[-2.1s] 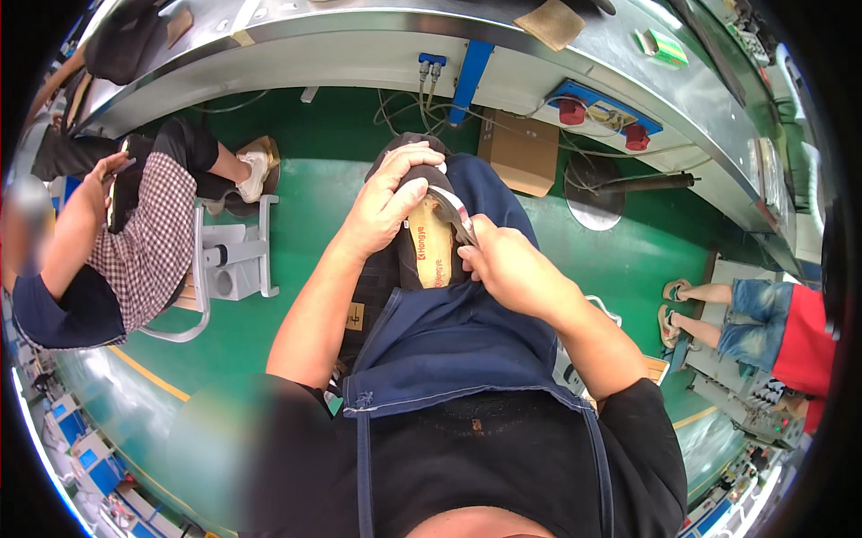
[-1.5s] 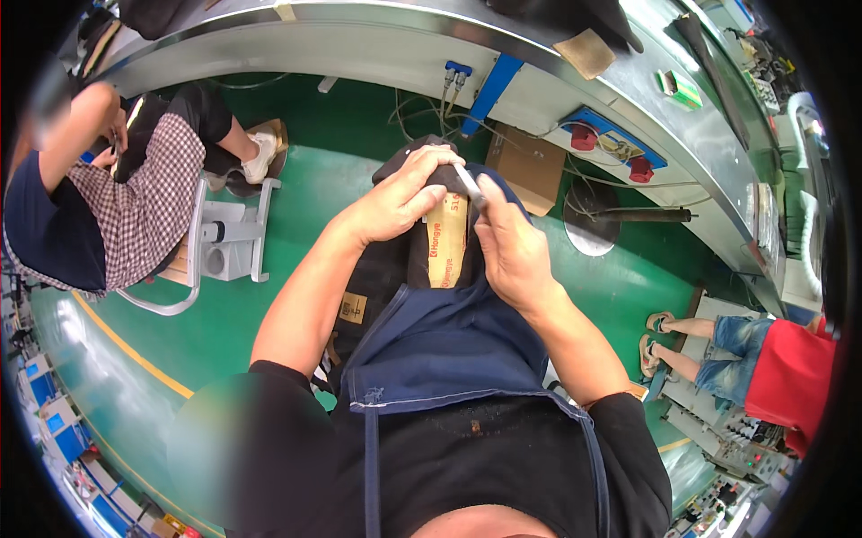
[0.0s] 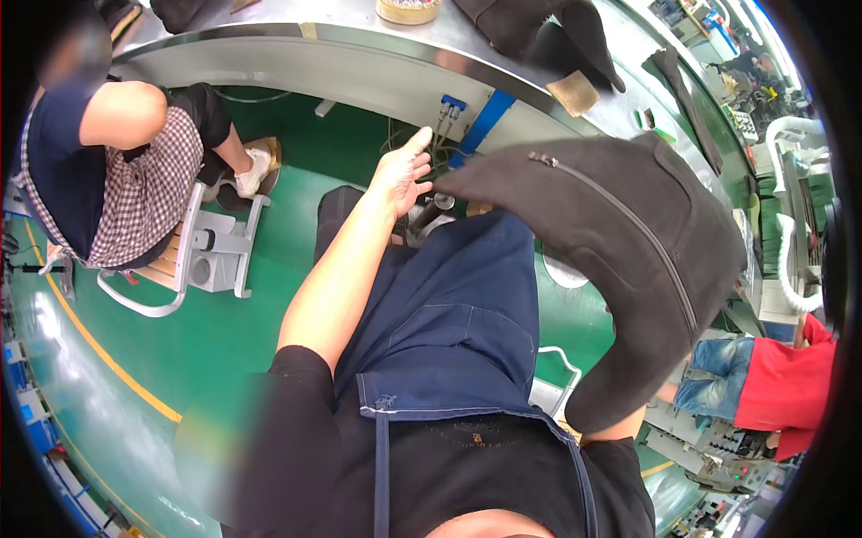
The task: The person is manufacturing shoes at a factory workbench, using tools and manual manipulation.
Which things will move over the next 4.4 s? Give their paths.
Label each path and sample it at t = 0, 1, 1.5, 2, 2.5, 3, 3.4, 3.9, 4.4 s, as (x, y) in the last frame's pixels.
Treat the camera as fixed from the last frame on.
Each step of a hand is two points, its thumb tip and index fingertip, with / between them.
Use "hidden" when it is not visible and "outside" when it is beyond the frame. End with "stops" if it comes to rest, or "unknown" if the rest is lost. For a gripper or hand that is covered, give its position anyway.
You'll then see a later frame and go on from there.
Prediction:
dark suede zippered boot: (633, 242) (606, 264) (551, 250) (479, 236) (459, 244) (467, 246) (447, 243) stops
metal lasting pliers with yellow handle: hidden hidden hidden (526, 251) (503, 252) (511, 254) (485, 275) (512, 245) (477, 255)
left hand: (428, 130)/(418, 149) (432, 206)/(439, 206) (412, 208)/(415, 207) (446, 189)/(437, 181) (426, 202)/(431, 198) (430, 200)/(427, 190) (424, 201)/(435, 203) (439, 227)/(421, 207) (434, 249)/(414, 224)
right hand: (677, 312)/(664, 259) (661, 317)/(642, 268) (628, 283)/(603, 247) (494, 205)/(480, 208) (469, 199)/(464, 216) (477, 203)/(474, 220) (458, 215)/(460, 222) (507, 255)/(498, 240) (492, 276)/(453, 249)

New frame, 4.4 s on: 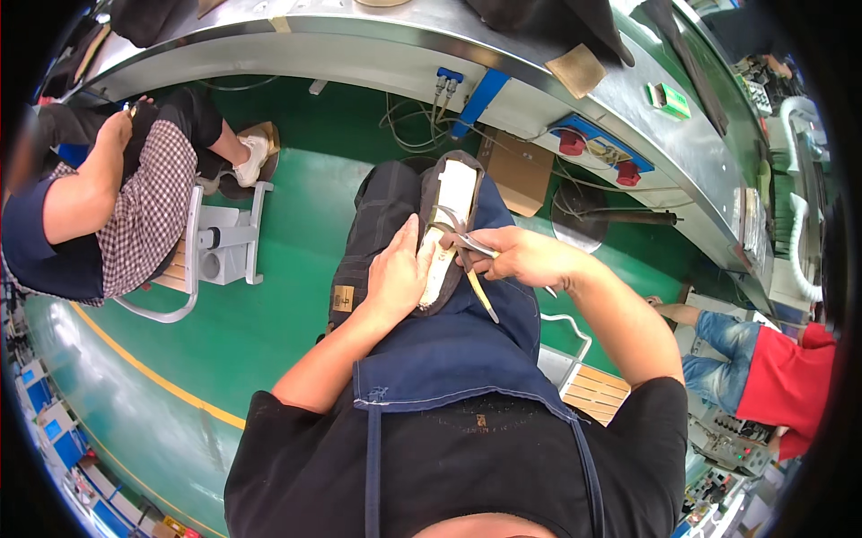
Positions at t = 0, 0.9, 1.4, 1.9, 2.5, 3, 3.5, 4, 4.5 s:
dark suede zippered boot: (444, 229) (444, 234) (444, 236) (444, 235) (451, 231) (489, 187) (508, 168) (517, 174) (508, 171)
metal lasting pliers with yellow handle: (471, 252) (488, 249) (470, 182) (470, 174) (501, 201) (554, 239) (529, 204) (522, 195) (548, 172)
left hand: (430, 243)/(410, 216) (448, 208)/(430, 175) (452, 208)/(427, 175) (455, 209)/(427, 175) (452, 243)/(426, 227) (493, 250)/(494, 211) (503, 145)/(492, 145) (484, 197)/(501, 142) (489, 196)/(506, 154)
right hand: (487, 274)/(447, 246) (501, 261)/(496, 264) (478, 194)/(468, 161) (480, 188)/(472, 156) (506, 215)/(503, 192) (545, 244)/(543, 237) (528, 216)/(512, 190) (515, 199)/(520, 203) (548, 179)/(550, 148)

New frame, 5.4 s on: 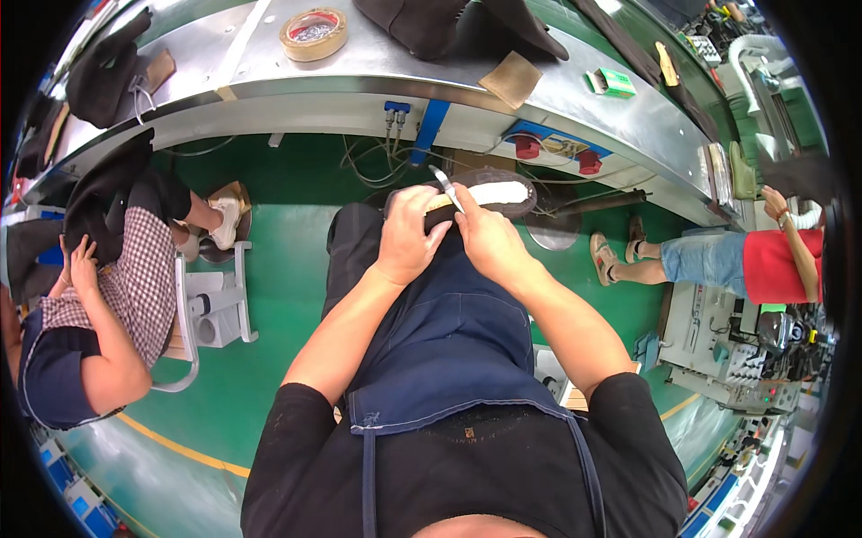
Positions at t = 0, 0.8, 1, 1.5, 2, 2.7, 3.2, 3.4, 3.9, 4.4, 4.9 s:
dark suede zippered boot: (462, 200) (459, 201) (459, 199) (461, 199) (459, 224) (453, 244) (433, 258) (429, 268) (429, 256) (427, 271) (449, 293)
metal lasting pliers with yellow handle: (453, 196) (452, 192) (453, 192) (424, 186) (538, 141) (601, 103) (615, 123) stops
left hand: (443, 225)/(431, 191) (432, 231)/(407, 180) (429, 231)/(411, 184) (430, 232)/(375, 172) (411, 237)/(409, 175) (461, 260)/(455, 247) (439, 245)/(445, 251) (450, 269)/(442, 254) (472, 335)/(424, 254) (454, 349)/(406, 276) (445, 390)/(425, 284)
right hand: (462, 216)/(462, 187) (460, 215)/(459, 186) (459, 214)/(459, 186) (438, 210)/(433, 177) (535, 167)/(543, 144) (593, 120)/(601, 99) (443, 282)/(444, 272) (441, 304)/(444, 280) (453, 342)/(455, 290) (457, 357)/(451, 303) (476, 373)/(450, 282)

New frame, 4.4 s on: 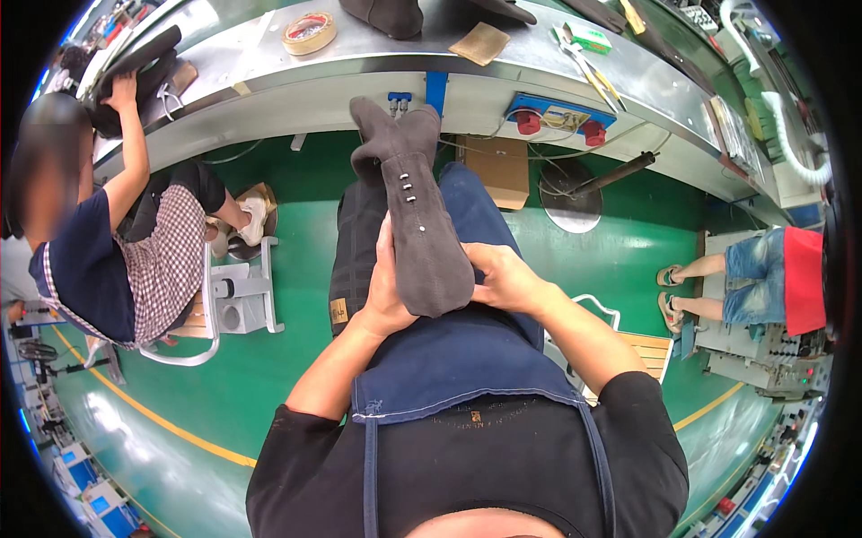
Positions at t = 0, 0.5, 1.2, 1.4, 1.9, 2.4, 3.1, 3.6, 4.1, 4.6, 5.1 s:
dark suede zippered boot: (420, 215) (444, 232) (412, 242) (424, 228) (502, 235) (576, 201) (657, 84) outside outside stops
dark suede boot: (397, 13) (397, 13) (397, 13) (397, 13) (397, 13) outside (316, 45) (309, 220) (321, 212) (373, 223) (376, 194)
left hand: (451, 292)/(396, 212) (444, 336)/(420, 228) (443, 331)/(398, 233) (457, 338)/(406, 231) (448, 219)/(421, 159) outside (204, 33)/(226, 11) (225, 212)/(241, 190) (246, 203)/(260, 186) (291, 154)/(312, 142) (390, 250)/(342, 176)
right hand: (456, 301)/(446, 245) (458, 288)/(442, 221) (421, 297)/(419, 229) (443, 271)/(432, 224) (531, 258)/(516, 236) (616, 245)/(597, 201) (717, 111)/(702, 79) outside (428, 130)/(409, 85) (396, 279)/(379, 218) (406, 299)/(383, 233)

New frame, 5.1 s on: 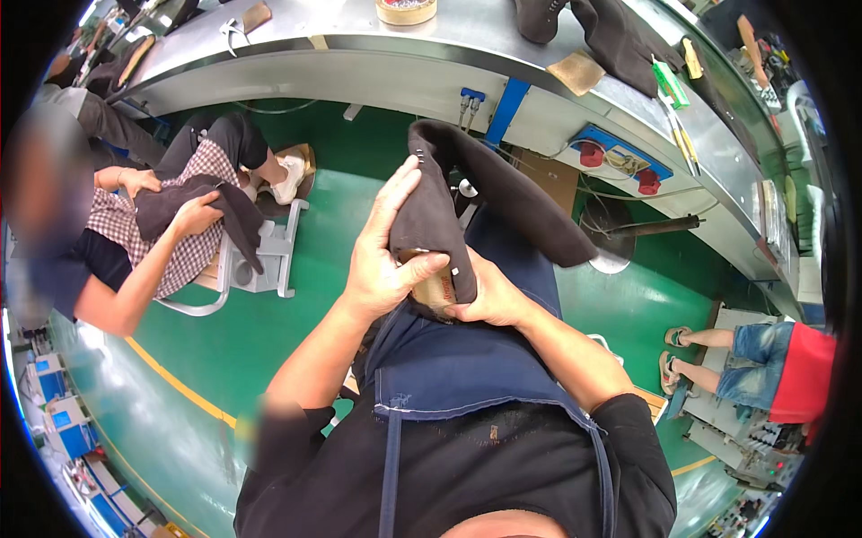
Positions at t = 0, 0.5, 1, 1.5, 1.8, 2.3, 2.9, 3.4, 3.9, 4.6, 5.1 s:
dark suede boot: (451, 202) (449, 221) (423, 218) (474, 229) (477, 252) (477, 265) (459, 233) (440, 234) (436, 244) (443, 238) (474, 243)
left hand: (453, 267)/(417, 171) (437, 289)/(412, 205) (357, 199)/(411, 175) (438, 203)/(473, 210) (446, 211)/(473, 216) (449, 223)/(477, 227) (435, 209)/(475, 228) (425, 221)/(461, 232) (425, 225)/(457, 230) (427, 217)/(462, 230) (453, 215)/(476, 225)
right hand: (446, 315)/(435, 238) (450, 333)/(437, 260) (461, 309)/(435, 228) (518, 199)/(496, 199) (504, 203)/(474, 200) (498, 219)/(475, 211) (468, 187)/(466, 192) (397, 21)/(390, 19) (402, 15)/(402, 13) (457, 20)/(458, 20) (499, 236)/(502, 236)

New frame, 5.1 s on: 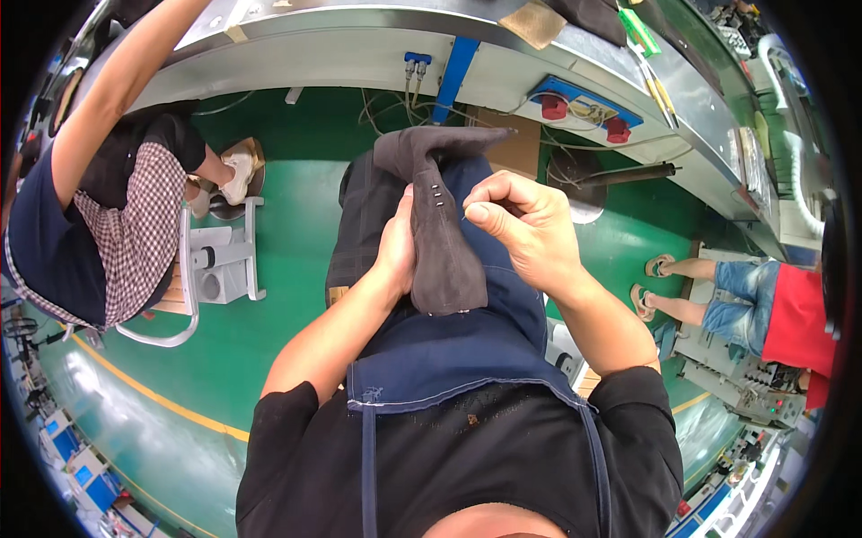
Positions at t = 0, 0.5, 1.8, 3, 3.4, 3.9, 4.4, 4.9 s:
dark suede boot: (439, 215) (439, 220) (444, 215) (446, 225) (444, 225) (449, 161) (649, 161) (666, 203)
metal lasting pliers with yellow handle: (653, 85) (653, 85) (646, 75) (482, 200) (469, 216) (507, 171) hidden hidden
left hand: (412, 188)/(439, 195) (413, 187)/(440, 187) (409, 185)/(434, 192) (414, 185)/(449, 195) (411, 182)/(447, 191) (417, 132)/(459, 131) (382, 137)/(424, 160) (444, 168)/(457, 170)
right hand: (465, 210)/(468, 209) (449, 220)/(453, 219) (643, 96)/(658, 76) (526, 224)/(476, 174) (518, 232)/(473, 197) (460, 273)/(486, 185) (710, 272)/(711, 223) (710, 308)/(735, 279)

